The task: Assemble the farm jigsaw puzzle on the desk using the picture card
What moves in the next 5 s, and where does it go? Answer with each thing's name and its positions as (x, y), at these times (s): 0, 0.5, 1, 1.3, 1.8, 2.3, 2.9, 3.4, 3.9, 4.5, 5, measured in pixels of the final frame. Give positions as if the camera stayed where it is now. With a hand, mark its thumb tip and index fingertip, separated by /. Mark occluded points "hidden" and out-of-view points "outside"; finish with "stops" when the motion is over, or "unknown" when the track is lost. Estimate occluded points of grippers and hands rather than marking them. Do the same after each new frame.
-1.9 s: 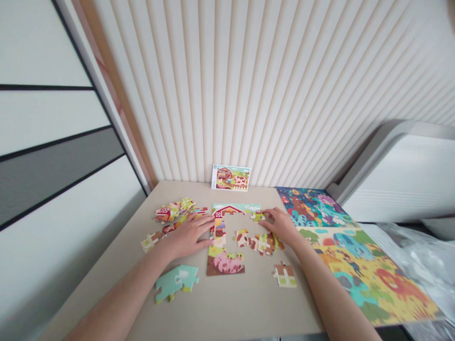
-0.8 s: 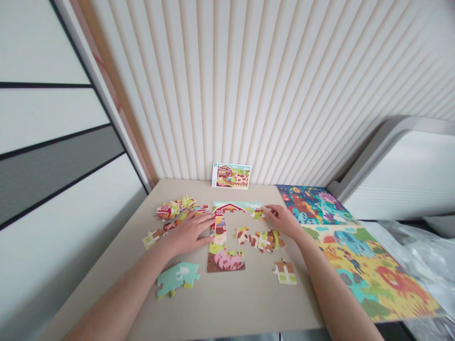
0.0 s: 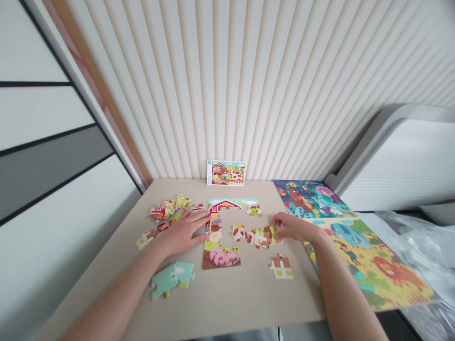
brown and green puzzle piece: (272, 234) (265, 225) (273, 210) stops
cow-spotted puzzle piece: (260, 240) (260, 240) (260, 240) (258, 242) (257, 235) (273, 218) (272, 220) stops
fence and grass puzzle piece: hidden hidden (255, 242) (255, 240) (258, 228) (276, 210) stops
left hand: (207, 236)/(214, 217) (207, 235)/(214, 217) (207, 236)/(214, 217) (208, 236)/(214, 217) (208, 236)/(214, 218) (208, 236)/(214, 218) (204, 228)/(211, 215) (170, 202)/(176, 191) (216, 245)/(225, 236) (213, 241)/(222, 234) (213, 241)/(222, 233)
right hand: (280, 237)/(273, 227) (269, 221)/(267, 220) (274, 211)/(274, 209) (260, 246)/(256, 231) (264, 233)/(261, 225) (277, 211)/(281, 213) (281, 204)/(281, 197) (281, 207)/(280, 206) (284, 205)/(285, 207) (273, 222)/(273, 219) (274, 224)/(272, 218)

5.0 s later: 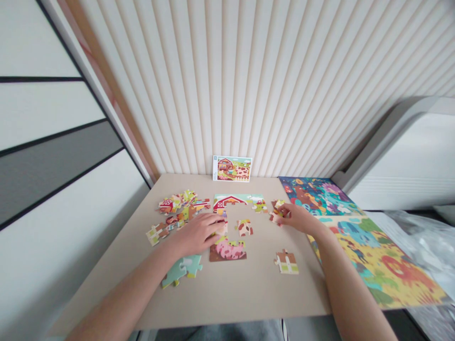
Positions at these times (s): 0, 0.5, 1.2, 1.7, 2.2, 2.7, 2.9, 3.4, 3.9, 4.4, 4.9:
cow-spotted puzzle piece: (277, 217) (276, 218) (275, 225) (275, 236) (275, 236) (275, 236) (275, 236) (275, 230) (280, 224) stops
fence and grass puzzle piece: (279, 205) (279, 205) (279, 205) (283, 204) (292, 194) (259, 224) (259, 246) (258, 249) (258, 247) (266, 254) (268, 253)
white fence puzzle piece: (287, 262) (287, 262) (287, 262) (287, 262) (287, 262) (287, 262) (287, 262) (287, 262) (286, 263) (287, 257) (286, 253)
left hand: (220, 235)/(228, 228) (219, 235)/(228, 227) (219, 235)/(228, 227) (219, 235)/(229, 227) (219, 235)/(228, 227) (220, 235)/(228, 227) (219, 235)/(228, 227) (224, 237)/(232, 230) (266, 287)/(266, 264) (280, 298)/(281, 273) (279, 297)/(280, 271)
right hand: (279, 220)/(278, 215) (279, 217)/(281, 216) (278, 218)/(284, 224) (284, 209)/(285, 200) (290, 199)/(292, 193) (269, 231)/(260, 220) (269, 241)/(256, 232) (276, 237)/(271, 226) (291, 275)/(281, 257) (296, 269)/(285, 254) (293, 265)/(279, 256)

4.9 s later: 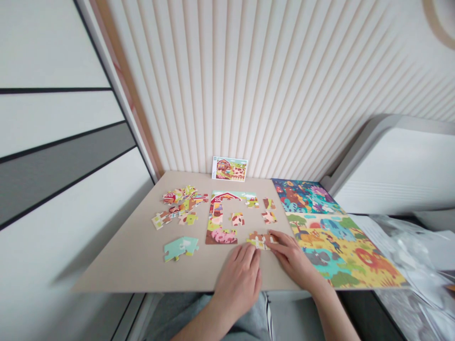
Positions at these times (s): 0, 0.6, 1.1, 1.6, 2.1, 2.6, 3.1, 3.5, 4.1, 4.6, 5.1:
right hand: (276, 250)/(265, 242) (276, 247)/(264, 241) (277, 246)/(265, 239) (275, 247)/(265, 241) (276, 247)/(265, 240) (275, 248)/(263, 238) (272, 250)/(262, 243) (268, 245)/(261, 241) (268, 245)/(261, 240) (271, 248)/(260, 239) (273, 246)/(267, 235)

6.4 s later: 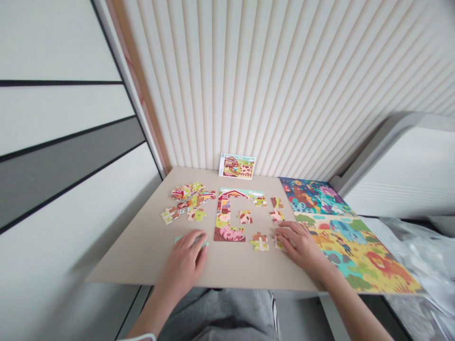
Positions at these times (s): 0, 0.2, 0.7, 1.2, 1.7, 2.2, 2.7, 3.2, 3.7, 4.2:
fence and grass puzzle piece: (170, 215) (170, 215) (170, 215) (169, 214) (169, 209) (226, 200) (241, 196) stops
left hand: (204, 248)/(210, 237) (204, 248)/(209, 236) (204, 249)/(210, 236) (172, 219)/(169, 202) (171, 217)/(169, 202) (228, 206)/(233, 192) (244, 202)/(247, 190) (244, 202)/(247, 194) stops
right hand: (282, 238)/(275, 231) (274, 214)/(269, 210) (261, 200)/(258, 194) (262, 202)/(259, 196) (259, 205)/(258, 191) (259, 205)/(257, 195) (260, 204)/(257, 196) (258, 205)/(257, 199) (261, 203)/(257, 197) (254, 199)/(254, 194)

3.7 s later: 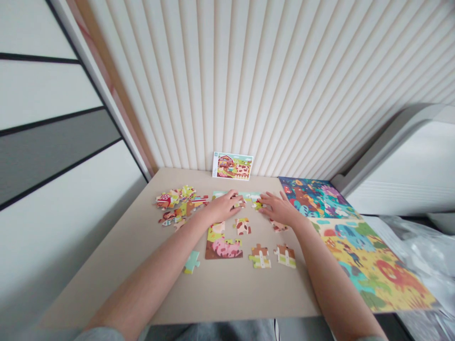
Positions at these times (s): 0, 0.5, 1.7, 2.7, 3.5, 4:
white fence puzzle piece: (285, 256) (285, 256) (285, 256) (285, 256) (294, 257) (293, 257)
fence and grass puzzle piece: (238, 203) (238, 202) (238, 203) (237, 203) (276, 251) (276, 255)
left hand: (241, 209)/(245, 199) (241, 208)/(245, 199) (241, 208)/(244, 200) (240, 209)/(243, 197) (283, 265)/(279, 238) (272, 267)/(275, 254)
right hand: (260, 209)/(256, 201) (252, 205)/(252, 198) (255, 203)/(254, 195) (264, 208)/(260, 202) (299, 267)/(292, 251) (299, 269)/(291, 252)

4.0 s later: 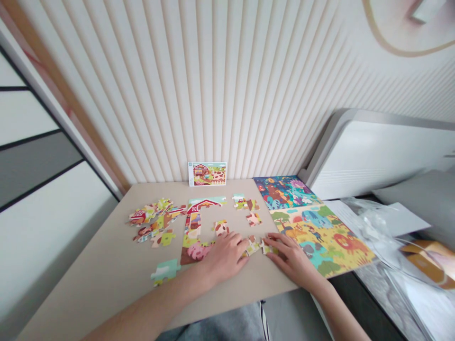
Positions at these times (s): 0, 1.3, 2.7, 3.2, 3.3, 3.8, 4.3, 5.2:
white fence puzzle piece: (268, 246) (267, 240) (255, 246) (253, 247) (254, 247) (255, 248) hidden hidden
fence and grass puzzle piece: (251, 246) (253, 243) (241, 249) (239, 250) (241, 250) (242, 250) (234, 249) (223, 246)
left hand: (248, 258)/(250, 246) (243, 254)/(249, 249) (256, 294)/(249, 276) (150, 314)/(154, 288) (149, 317)/(147, 289) (178, 284)/(182, 262) (189, 277)/(193, 255) (187, 276)/(194, 256)
right hand: (272, 254)/(265, 241) (267, 251)/(259, 242) (261, 254)/(250, 250) (255, 261)/(245, 255) (256, 261)/(246, 255) (254, 258)/(244, 246) (244, 254)/(233, 245) (234, 252)/(221, 247)

